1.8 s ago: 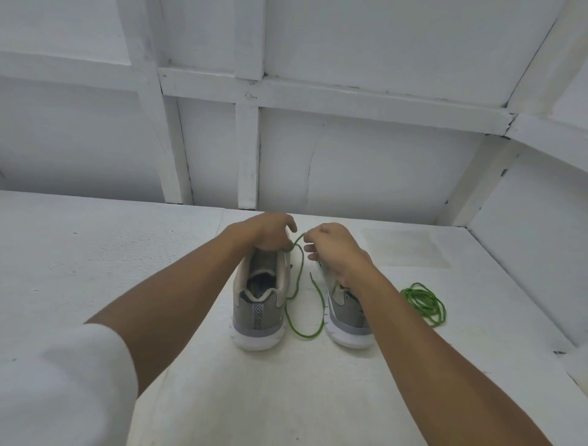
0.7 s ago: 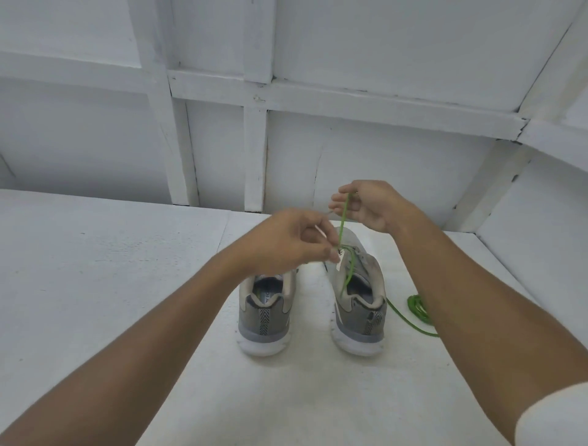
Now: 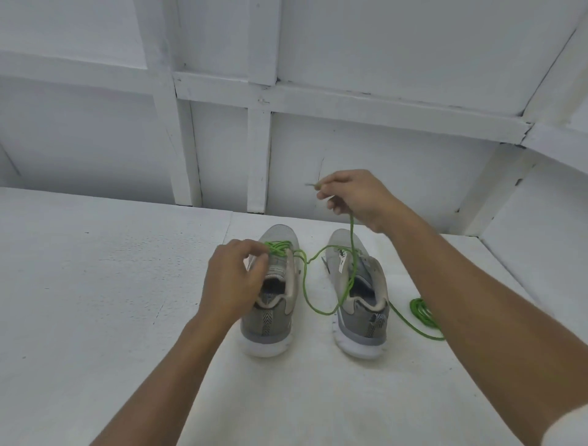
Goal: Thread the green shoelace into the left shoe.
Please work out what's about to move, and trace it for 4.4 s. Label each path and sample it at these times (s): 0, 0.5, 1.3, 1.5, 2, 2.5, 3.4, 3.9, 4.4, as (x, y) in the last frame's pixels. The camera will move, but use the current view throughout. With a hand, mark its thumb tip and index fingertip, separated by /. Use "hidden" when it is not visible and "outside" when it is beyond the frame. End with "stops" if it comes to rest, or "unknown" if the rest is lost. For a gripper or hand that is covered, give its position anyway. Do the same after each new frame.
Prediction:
green shoelace: (309, 260) (309, 282) (327, 255) (327, 255) (327, 255) (324, 248) (280, 250) (278, 249) (273, 248)
left hand: (266, 250)/(269, 249) (255, 249)/(256, 252) (242, 259)/(253, 255) (242, 259)/(253, 255) (242, 259)/(255, 257) (241, 250)/(257, 263) (243, 236)/(251, 239) (243, 235)/(244, 210) (230, 217)/(231, 232)
right hand: (325, 190)/(318, 191) (265, 246)/(264, 252) (262, 252)/(258, 254) (261, 251)/(258, 254) (261, 252)/(257, 254) (256, 245)/(257, 255) (288, 265)/(297, 278) stops

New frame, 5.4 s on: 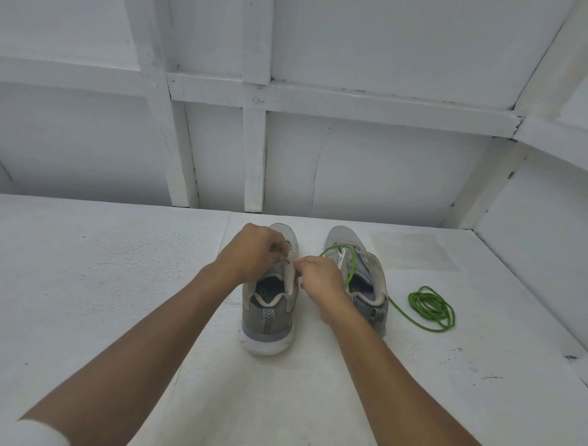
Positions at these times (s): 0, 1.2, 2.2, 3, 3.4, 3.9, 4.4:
green shoelace: (289, 248) (288, 253) (282, 250) (290, 252) (316, 250) (292, 248) (289, 248)
left hand: (280, 253)/(285, 250) (280, 262)/(289, 257) (264, 265)/(256, 237) (264, 269)/(252, 244) (293, 240)/(308, 230) (304, 224)/(300, 203) (320, 196)/(320, 173)
right hand: (296, 261)/(289, 272) (296, 258)/(287, 270) (325, 241)/(318, 245) (340, 230)/(330, 231) (354, 228)/(347, 226) (311, 242)/(303, 248) (316, 213)/(317, 209)

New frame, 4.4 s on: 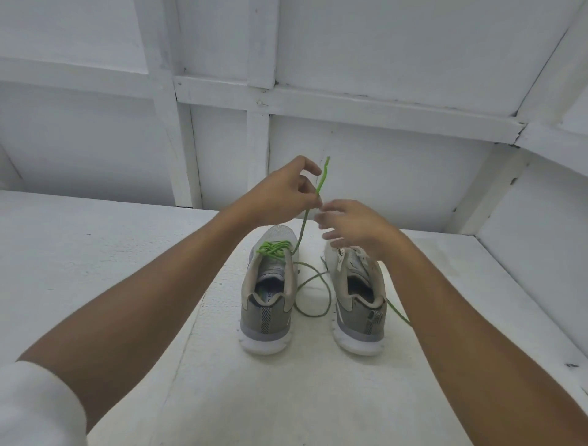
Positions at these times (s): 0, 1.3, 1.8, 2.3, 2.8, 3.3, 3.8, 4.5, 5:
green shoelace: (288, 248) (267, 251) (264, 251) (263, 250) (265, 248) (267, 254) (276, 255) (273, 251) (274, 247)
left hand: (320, 198)/(321, 176) (253, 256)/(257, 258) (248, 262)/(256, 261) (247, 260)/(255, 260) (249, 256)/(255, 258) (208, 250)/(213, 250) (251, 255)/(254, 266) (248, 220)/(249, 212) (280, 206)/(281, 207)
right hand: (316, 214)/(318, 211) (269, 259)/(264, 264) (267, 259)/(263, 261) (263, 259)/(258, 262) (260, 258)/(258, 263) (275, 271)/(275, 246) (290, 277)/(293, 260) (300, 240)/(300, 234) (272, 226)/(267, 232)

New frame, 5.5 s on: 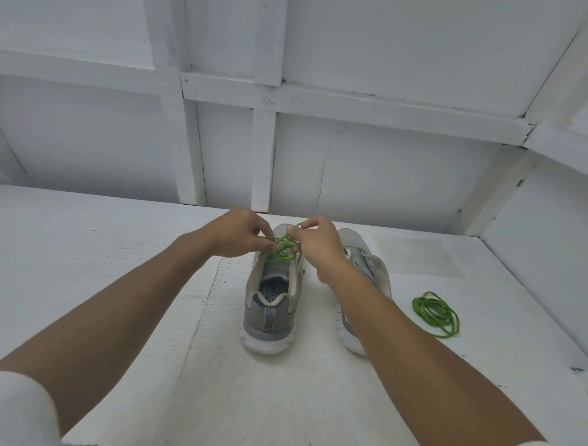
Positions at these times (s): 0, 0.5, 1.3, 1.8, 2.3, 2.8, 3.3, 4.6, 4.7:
left hand: (280, 242)/(274, 243) (269, 239)/(274, 238) (254, 239)/(256, 241) (267, 232)/(252, 263) (269, 240)/(267, 247) (247, 244)/(243, 250) (249, 249)/(243, 254) (283, 250)/(273, 251) (282, 250)/(272, 250)
right hand: (289, 225)/(298, 228) (285, 253)/(276, 254) (320, 243)/(337, 261) (313, 229)/(345, 190) (298, 256)/(295, 254) (307, 264)/(306, 270) (288, 237)/(289, 235) (278, 237)/(283, 235) (280, 236)/(279, 238)

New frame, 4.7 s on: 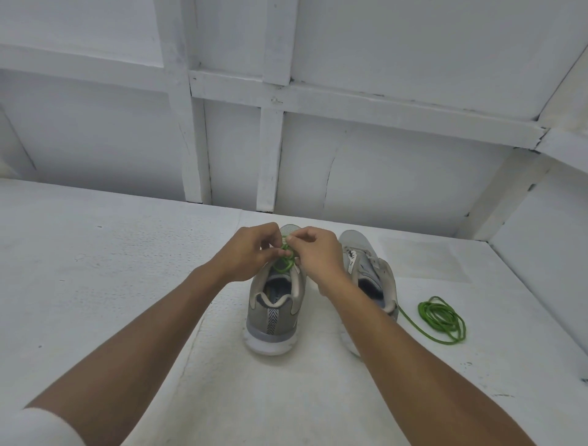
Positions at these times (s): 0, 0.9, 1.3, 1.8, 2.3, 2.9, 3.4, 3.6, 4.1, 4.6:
green shoelace: (287, 254) (289, 250) (283, 254) (285, 252) (290, 255) (288, 254) (287, 254) (287, 255) (287, 255) (300, 256)
left hand: (287, 251)/(277, 250) (280, 247)/(275, 249) (280, 247)/(276, 249) (280, 249)/(276, 250) (280, 248)/(277, 250) (267, 245)/(268, 249) (265, 247)/(264, 250) (264, 253)/(265, 250) (264, 254)/(265, 250) (290, 231)/(299, 224)
right hand: (285, 237)/(285, 238) (291, 253)/(290, 239) (292, 253)/(286, 250) (284, 264)/(287, 269) (289, 278)/(292, 283) (304, 277)/(310, 291) (307, 273)/(318, 284) (308, 275)/(318, 284) (311, 281)/(322, 289) (366, 249)/(361, 247)

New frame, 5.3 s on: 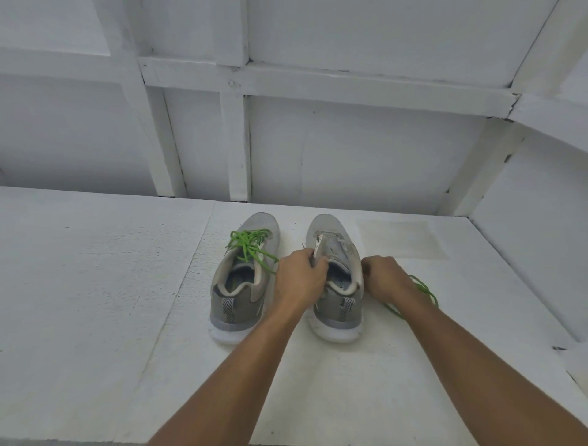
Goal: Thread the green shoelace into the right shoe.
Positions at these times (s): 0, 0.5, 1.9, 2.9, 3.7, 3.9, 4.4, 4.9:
green shoelace: (420, 295) (400, 293) (378, 279) (381, 276) (395, 272) (395, 272) (381, 278) (374, 276)
left hand: (322, 254)/(321, 265) (318, 255)/(317, 270) (327, 231)/(323, 233) (329, 239)/(318, 225) (318, 232)/(316, 236) (315, 234)/(315, 240) (325, 227)/(321, 235) (325, 236)/(313, 243)
right hand: (365, 275)/(360, 275) (369, 258)/(360, 257) (350, 235)/(342, 238) (348, 235)/(342, 234) (354, 253)/(348, 270) (354, 255)/(348, 272) (335, 231)/(331, 230) (329, 237)/(328, 239)

